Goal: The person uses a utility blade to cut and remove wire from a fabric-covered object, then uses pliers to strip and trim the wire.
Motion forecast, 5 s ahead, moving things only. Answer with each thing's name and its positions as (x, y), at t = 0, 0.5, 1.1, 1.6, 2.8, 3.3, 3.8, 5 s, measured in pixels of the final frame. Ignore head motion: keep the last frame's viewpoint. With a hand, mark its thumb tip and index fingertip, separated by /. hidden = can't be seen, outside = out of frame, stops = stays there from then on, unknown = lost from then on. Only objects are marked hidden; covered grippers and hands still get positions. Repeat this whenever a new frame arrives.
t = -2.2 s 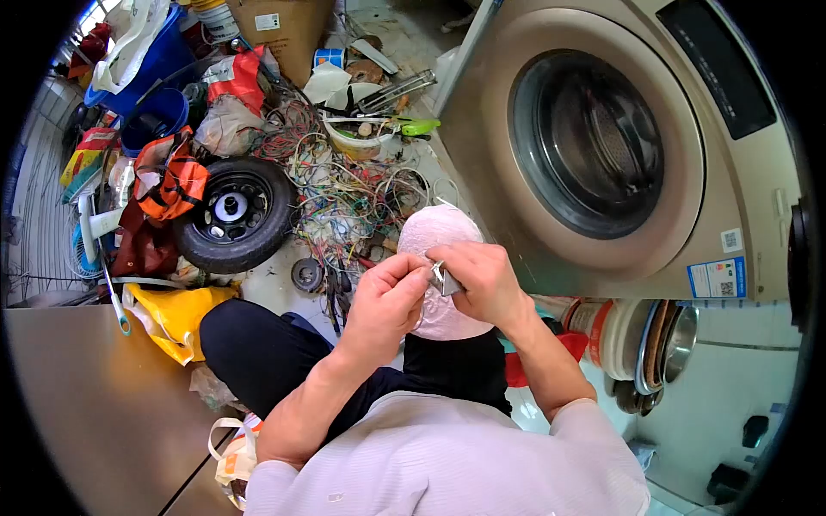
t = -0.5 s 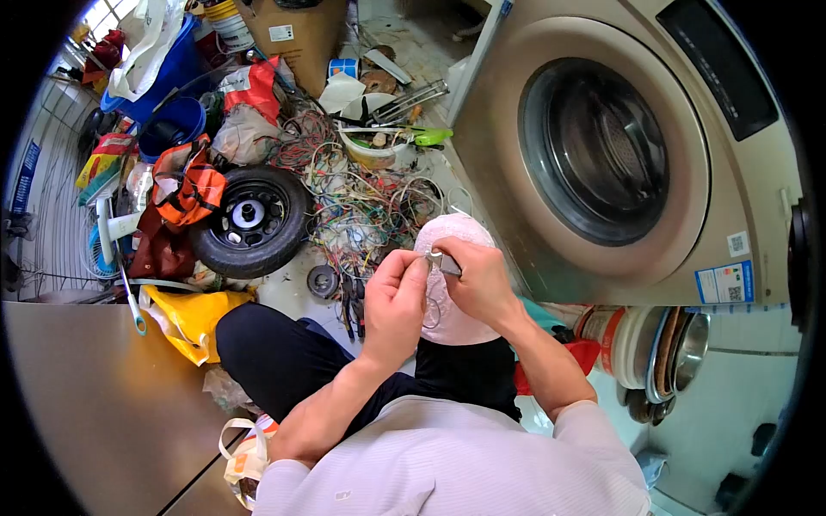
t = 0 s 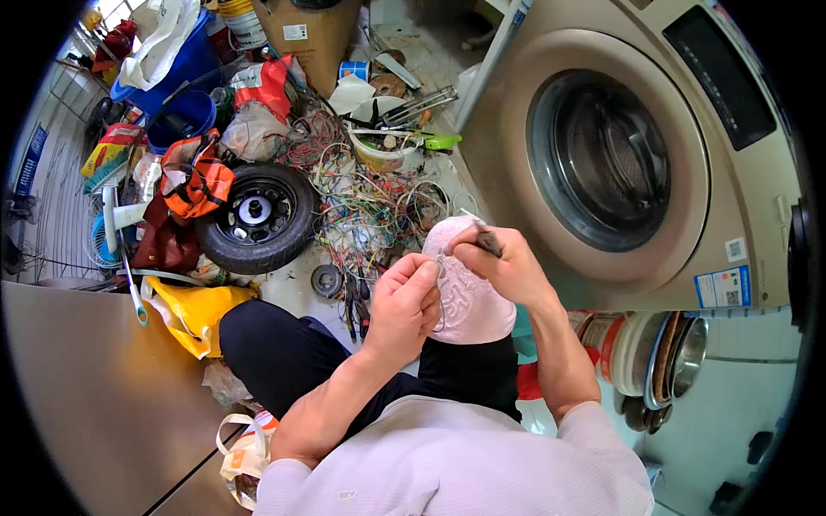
metal utility blade: (487, 241) (473, 244) (463, 267) (458, 236) (374, 192) (385, 146) (374, 156) hidden
thin white wire: (440, 268) (433, 266) (425, 274) (412, 246) (353, 168) (353, 169) (348, 180) (277, 155)
left hand: (432, 263)/(435, 272) (425, 266)/(431, 278) (427, 285)/(423, 277) (402, 261)/(405, 251) (342, 167)/(350, 166) (351, 178)/(355, 184) (350, 185)/(350, 199) (279, 159)/(285, 166)
right hand: (455, 254)/(450, 253) (439, 255)/(433, 262) (433, 274)/(432, 270) (427, 249)/(429, 252) (377, 187)/(361, 164) (359, 160)/(356, 158) (354, 172)/(354, 181) (384, 294)/(393, 292)

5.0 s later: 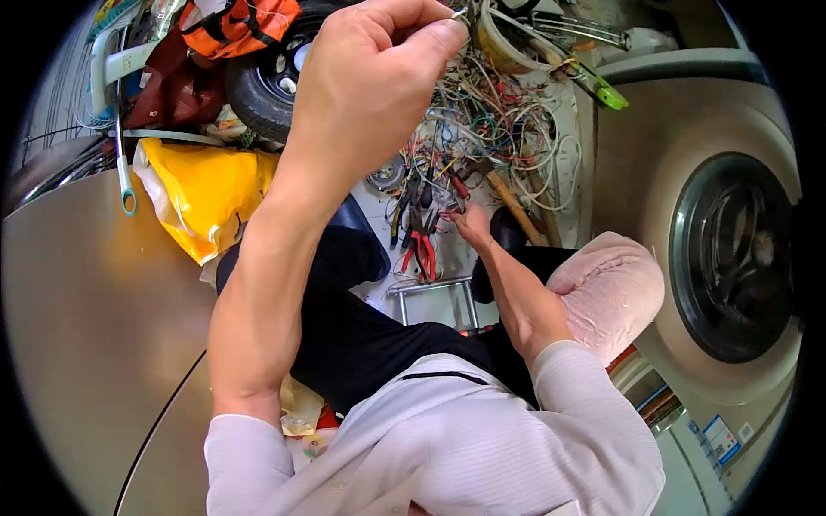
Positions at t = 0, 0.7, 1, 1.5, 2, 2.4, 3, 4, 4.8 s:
thin white wire: (460, 14) (498, 67) (474, 46) (467, 33) (484, 30) (533, 50) (534, 82) (488, 74) (480, 62)
red and black combination pliers: (425, 243) (425, 233) (446, 245) (599, 140) (546, 69) (567, 93) (565, 100) (548, 108) (542, 87)
left hand: (462, 23)/(466, 42) (474, 74)/(485, 61) (463, 47)/(473, 45) (451, 33)/(461, 43) (466, 26)/(478, 33) (515, 41)/(527, 58) (536, 51)/(546, 71) (505, 75)/(514, 81) (497, 63)/(494, 54)
right hand: (448, 212)/(458, 211) (427, 244)/(432, 242) (440, 267)/(435, 259) (557, 177)/(549, 162) (548, 100)/(555, 55) (565, 112)/(576, 63) (568, 119)/(573, 78) (552, 128)/(564, 105) (556, 109)/(562, 94)

